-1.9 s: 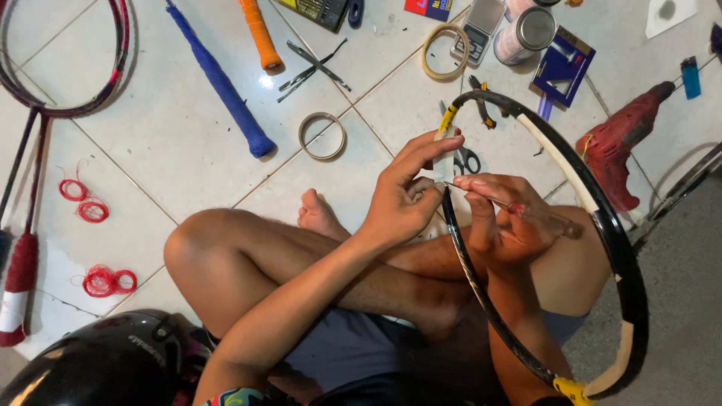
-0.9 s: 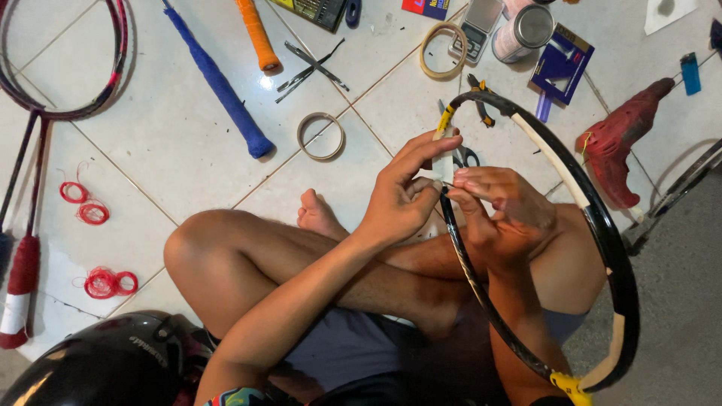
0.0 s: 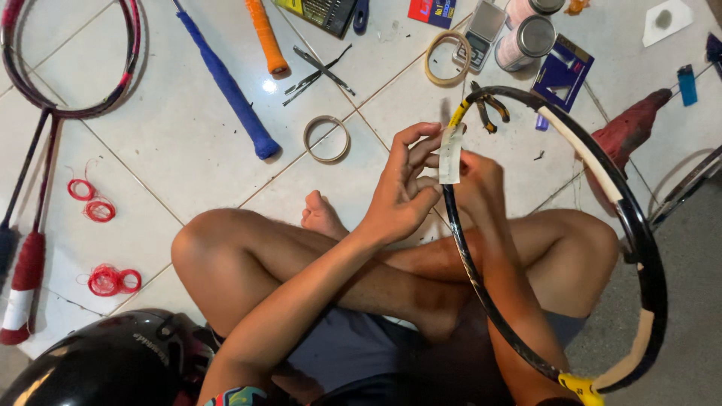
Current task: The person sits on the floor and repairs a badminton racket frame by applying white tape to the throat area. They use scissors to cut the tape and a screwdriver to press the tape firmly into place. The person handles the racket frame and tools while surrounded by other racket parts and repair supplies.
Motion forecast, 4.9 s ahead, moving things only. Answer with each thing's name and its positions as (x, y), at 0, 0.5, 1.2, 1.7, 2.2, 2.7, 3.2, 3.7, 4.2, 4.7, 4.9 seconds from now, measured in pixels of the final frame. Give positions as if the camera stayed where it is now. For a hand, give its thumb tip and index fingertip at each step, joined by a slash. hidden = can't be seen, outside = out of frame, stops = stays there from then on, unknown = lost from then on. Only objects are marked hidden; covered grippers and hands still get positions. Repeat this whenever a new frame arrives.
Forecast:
black and yellow badminton racket: (578, 385) (575, 382) (528, 304) (547, 243) (499, 290) (511, 334) (518, 360) (517, 357) (515, 363) (516, 368) (516, 369)
small screwdriver: (459, 198) (407, 187) (407, 187) (407, 187) (407, 187) (407, 187) (407, 187) hidden hidden hidden hidden
strip of white tape: (450, 156) (449, 155) (410, 118) (393, 100) (422, 131) (442, 143) (451, 145) (447, 140) (451, 147) (451, 182) (447, 189)
left hand: (432, 190)/(438, 131) (445, 184)/(438, 124) (413, 148)/(393, 94) (401, 123)/(378, 73) (419, 145)/(425, 109) (441, 163)/(440, 124) (435, 178)/(446, 126) (435, 168)/(441, 115) (435, 176)/(439, 118) (436, 176)/(447, 119) (426, 177)/(446, 122)
right hand: (424, 169)/(427, 156) (434, 161)/(424, 155) (485, 320)/(460, 233) (479, 251)/(454, 246) (531, 340)/(516, 338) (541, 310)/(509, 303) (576, 238)/(540, 238) (447, 169)/(456, 161) (450, 171)/(457, 174) (456, 197)/(460, 198) (454, 200)/(459, 202)

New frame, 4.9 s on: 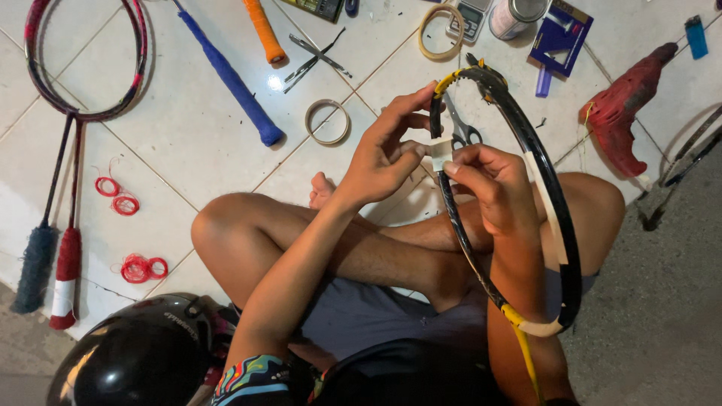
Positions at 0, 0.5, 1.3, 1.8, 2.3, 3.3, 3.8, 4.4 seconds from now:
left hand: (418, 142)/(431, 84) (431, 132)/(424, 84) (426, 123)/(415, 91) (428, 123)/(416, 89) (436, 131)/(423, 91) (430, 133)/(421, 100) stops
right hand: (450, 165)/(455, 168) (444, 169)/(449, 168) (442, 172)/(447, 173) (423, 158)/(432, 152) (430, 166)/(438, 156) (426, 166)/(431, 161) (427, 164)/(442, 166) (431, 168)/(441, 167)

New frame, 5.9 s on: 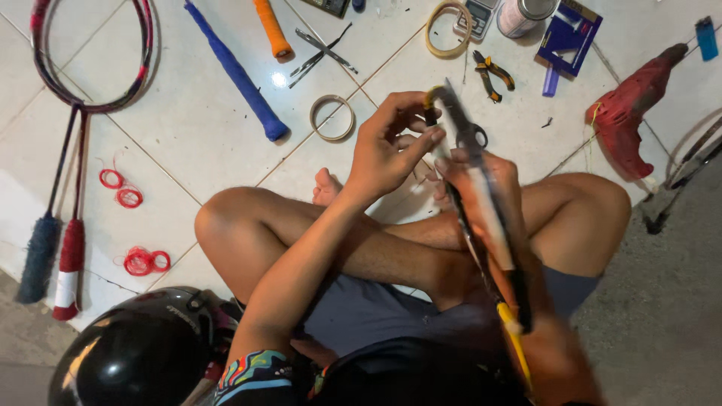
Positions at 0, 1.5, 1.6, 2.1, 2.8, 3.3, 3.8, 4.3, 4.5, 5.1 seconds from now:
black and yellow badminton racket: (508, 318) (582, 282) (586, 281) (601, 240) (598, 244) (585, 249) (580, 248) (573, 246) (574, 243) (580, 239)
strip of white tape: (440, 152) (502, 197) (508, 197) (513, 198) (506, 243) (506, 260) (497, 261) (499, 254) (500, 249) (506, 231)
left hand: (436, 129)/(429, 99) (484, 198)/(496, 184) (495, 196)/(503, 186) (491, 186)/(483, 196) (511, 217)/(500, 231) (496, 255)/(479, 255) (483, 235)/(475, 246) (488, 230)/(474, 244) (486, 223)/(477, 238) (488, 238)/(478, 231)
right hand: (437, 156)/(438, 160) (521, 199)/(524, 190) (527, 201)/(530, 191) (543, 192)/(542, 190) (529, 240)/(533, 238) (550, 248)/(516, 234) (520, 243)/(517, 265) (523, 238)/(525, 264) (527, 233)/(518, 249) (536, 230)/(526, 250)

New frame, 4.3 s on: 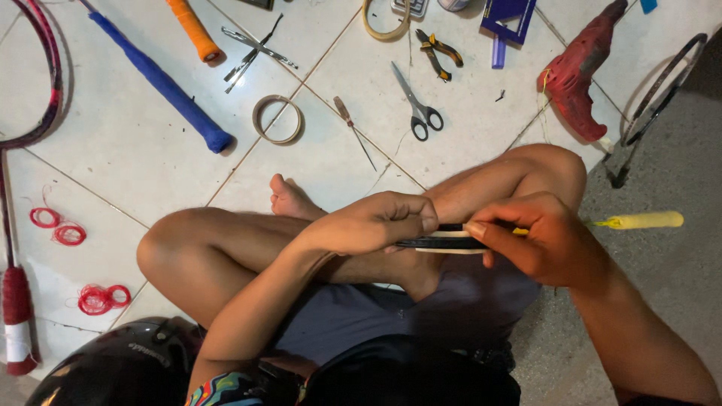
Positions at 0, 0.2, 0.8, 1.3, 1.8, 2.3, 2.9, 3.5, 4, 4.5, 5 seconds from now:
strip of white tape: (449, 248) (450, 243) (452, 225) (453, 215) (449, 191) (451, 197) (456, 213) (456, 203) (455, 201) (459, 205) (463, 204)
left hand: (434, 226)/(423, 242) (433, 218)/(426, 235) (432, 236)/(424, 229) (428, 214)/(443, 198) (436, 214)/(440, 178) (429, 191)/(432, 193) (450, 218)/(448, 210) (442, 216)/(442, 205) (443, 212)/(438, 207) (442, 219)/(458, 202) (446, 218)/(459, 205)
right hand: (471, 229)/(477, 254) (475, 222)/(470, 239) (481, 219)/(475, 240) (473, 213)/(463, 196) (458, 190)/(461, 165) (466, 188)/(463, 180) (469, 217)/(468, 206) (472, 210)/(470, 207) (473, 205)/(473, 202) (459, 219)/(467, 194) (474, 213)/(479, 209)

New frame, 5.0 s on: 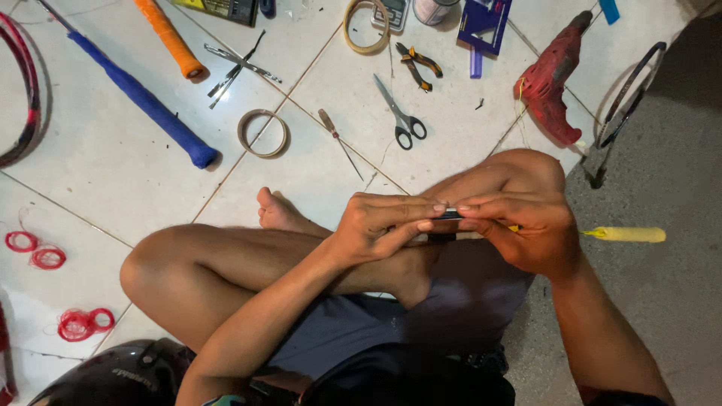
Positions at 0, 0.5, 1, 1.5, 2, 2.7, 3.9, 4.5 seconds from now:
strip of white tape: (450, 210) (443, 209) (448, 210) (451, 196) (449, 199) (448, 198) (457, 196) (442, 199)
left hand: (434, 224)/(446, 211) (444, 235)/(447, 202) (427, 227)/(440, 210) (421, 212)/(440, 176) (433, 224)/(445, 190) (428, 215)/(444, 190) (417, 212)/(437, 196) (424, 208)/(446, 190)
right hand: (461, 217)/(465, 214) (456, 219)/(457, 208) (465, 218)/(458, 205) (478, 206)/(466, 163) (469, 209)/(466, 196) (459, 209)/(464, 200) (451, 222)/(453, 165) (452, 206)/(446, 188)

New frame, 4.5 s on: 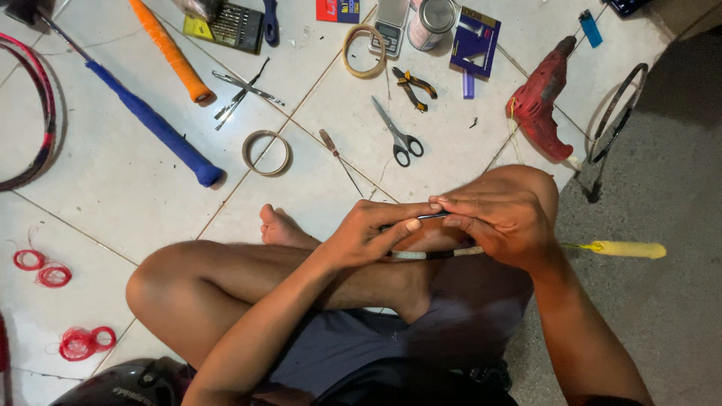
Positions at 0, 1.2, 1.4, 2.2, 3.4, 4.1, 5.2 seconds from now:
black and yellow badminton racket: (508, 242) (460, 222) (440, 208) (403, 168) (405, 177) stops
roll of pale tape: (266, 152) (266, 152) (266, 152) (253, 120) (377, 175) (389, 188) (374, 172)
left hand: (420, 222)/(440, 205) (344, 153)/(364, 140) (287, 116)/(300, 81) (278, 142)/(228, 105) (386, 217)/(382, 135) (403, 224)/(398, 140) (391, 166)/(361, 127)
right hand: (447, 220)/(440, 203) (487, 198)/(482, 158) (464, 229)/(457, 214) (421, 199)/(425, 179) (399, 174)/(402, 166) (416, 150)/(417, 160) (390, 78)/(391, 82)

